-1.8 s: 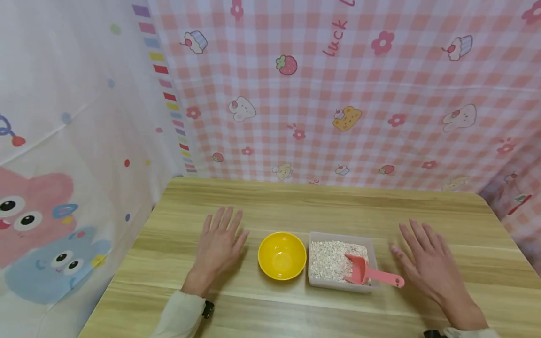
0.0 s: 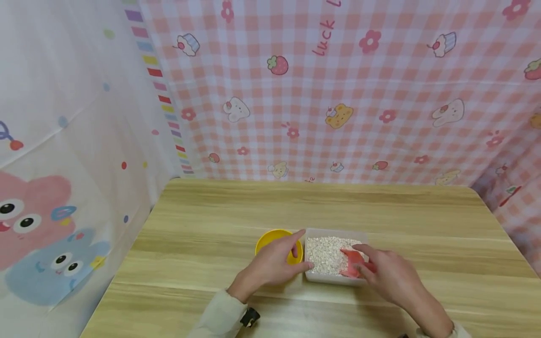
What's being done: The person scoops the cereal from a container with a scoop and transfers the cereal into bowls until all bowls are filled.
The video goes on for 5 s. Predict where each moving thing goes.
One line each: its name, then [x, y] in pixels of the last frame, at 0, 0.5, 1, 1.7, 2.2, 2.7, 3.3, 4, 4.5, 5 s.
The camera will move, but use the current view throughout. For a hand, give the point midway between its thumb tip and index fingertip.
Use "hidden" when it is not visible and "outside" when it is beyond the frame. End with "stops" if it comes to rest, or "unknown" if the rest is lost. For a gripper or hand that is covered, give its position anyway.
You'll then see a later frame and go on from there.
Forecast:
pink plastic scoop: [360, 265] [359, 264] [357, 262] [352, 261] [353, 258] [352, 254] [353, 252] [350, 248] [338, 240] [328, 236]
left hand: [306, 244] [309, 246] [311, 246] [311, 246] [310, 247] [310, 246] [298, 239] [272, 246] stops
right hand: [349, 254] [351, 254] [350, 253] [345, 253] [347, 251] [347, 247] [347, 243] [344, 239] [335, 232] [324, 229]

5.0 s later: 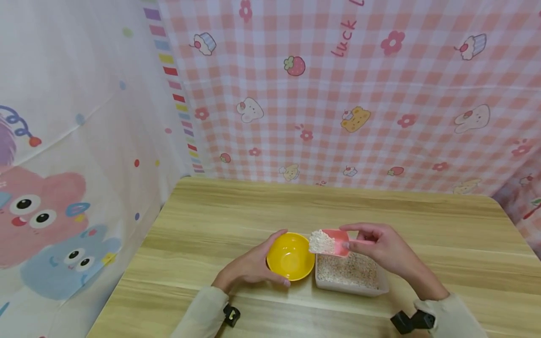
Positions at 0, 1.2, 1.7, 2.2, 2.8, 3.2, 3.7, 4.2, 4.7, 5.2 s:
pink plastic scoop: [341, 243] [320, 244] [316, 245] [313, 246] [317, 245] [337, 242] [360, 251] [368, 264] [366, 270] [364, 270]
left hand: [287, 250] [288, 251] [287, 251] [288, 251] [288, 251] [288, 251] [288, 251] [288, 251] [288, 251] [308, 247]
right hand: [338, 235] [316, 237] [311, 238] [305, 241] [310, 239] [333, 236] [356, 245] [363, 255] [361, 261] [358, 262]

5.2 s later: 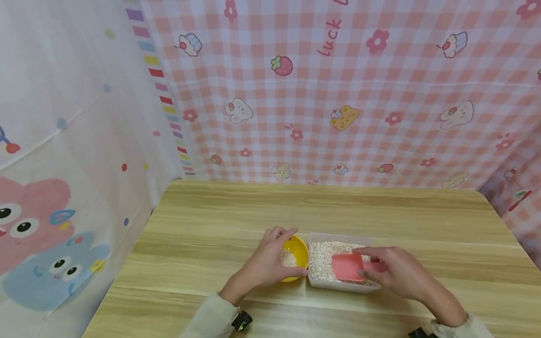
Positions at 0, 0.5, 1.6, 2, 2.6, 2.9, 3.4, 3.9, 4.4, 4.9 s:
pink plastic scoop: [356, 268] [353, 267] [341, 266] [343, 266] [346, 265] stops
left hand: [301, 246] [313, 251] [314, 251] [314, 251] [314, 251] [314, 251] [315, 251] [314, 251] [297, 244] [278, 241]
right hand: [350, 259] [346, 259] [332, 258] [336, 259] [342, 257] stops

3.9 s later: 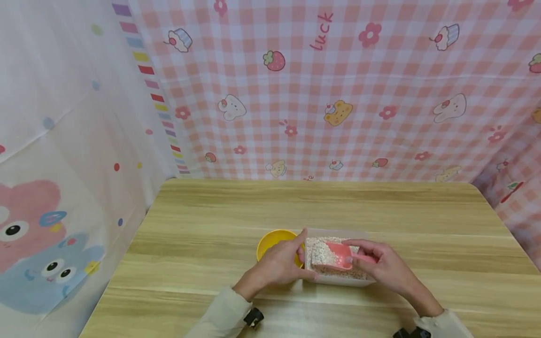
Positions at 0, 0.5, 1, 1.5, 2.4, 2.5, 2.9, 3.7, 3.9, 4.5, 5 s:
pink plastic scoop: [345, 256] [344, 257] [344, 257] [345, 258] [345, 256] [345, 256] [345, 252] [327, 237] [325, 237] [317, 239] [313, 240]
left hand: [310, 248] [293, 240] [273, 238] [272, 244] [276, 248] stops
right hand: [341, 248] [341, 248] [341, 249] [341, 250] [342, 249] [341, 249] [341, 244] [323, 230] [321, 231] [311, 233] [309, 232]

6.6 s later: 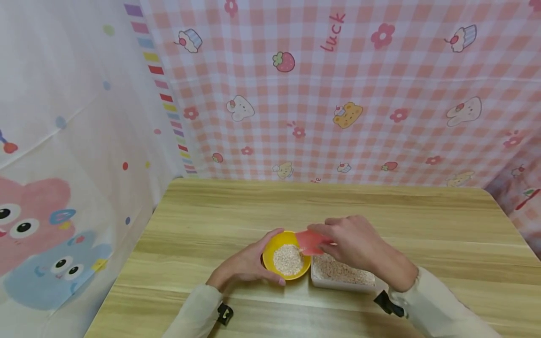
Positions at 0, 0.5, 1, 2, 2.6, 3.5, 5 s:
pink plastic scoop: [319, 242] [330, 239] [352, 241] [371, 250] [374, 251] [368, 251] [362, 252]
left hand: [283, 250] [283, 250] [284, 250] [283, 250] [282, 249] [303, 246] [318, 249]
right hand: [310, 237] [324, 233] [347, 234] [363, 244] [364, 245] [360, 244] [357, 244]

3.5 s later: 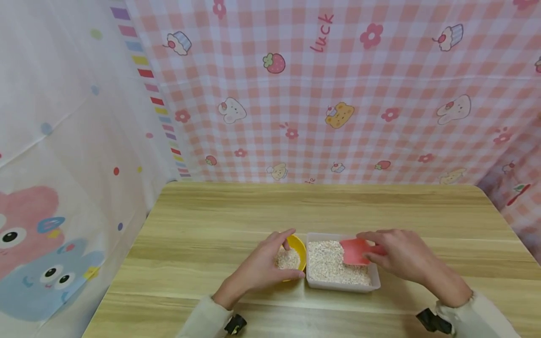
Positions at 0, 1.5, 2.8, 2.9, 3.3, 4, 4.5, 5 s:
pink plastic scoop: [363, 251] [356, 252] [341, 251] [340, 251] [337, 252] [340, 253] stops
left hand: [298, 247] [313, 250] stops
right hand: [355, 244] [351, 244] [337, 242] [335, 242] [332, 243] [336, 245] stops

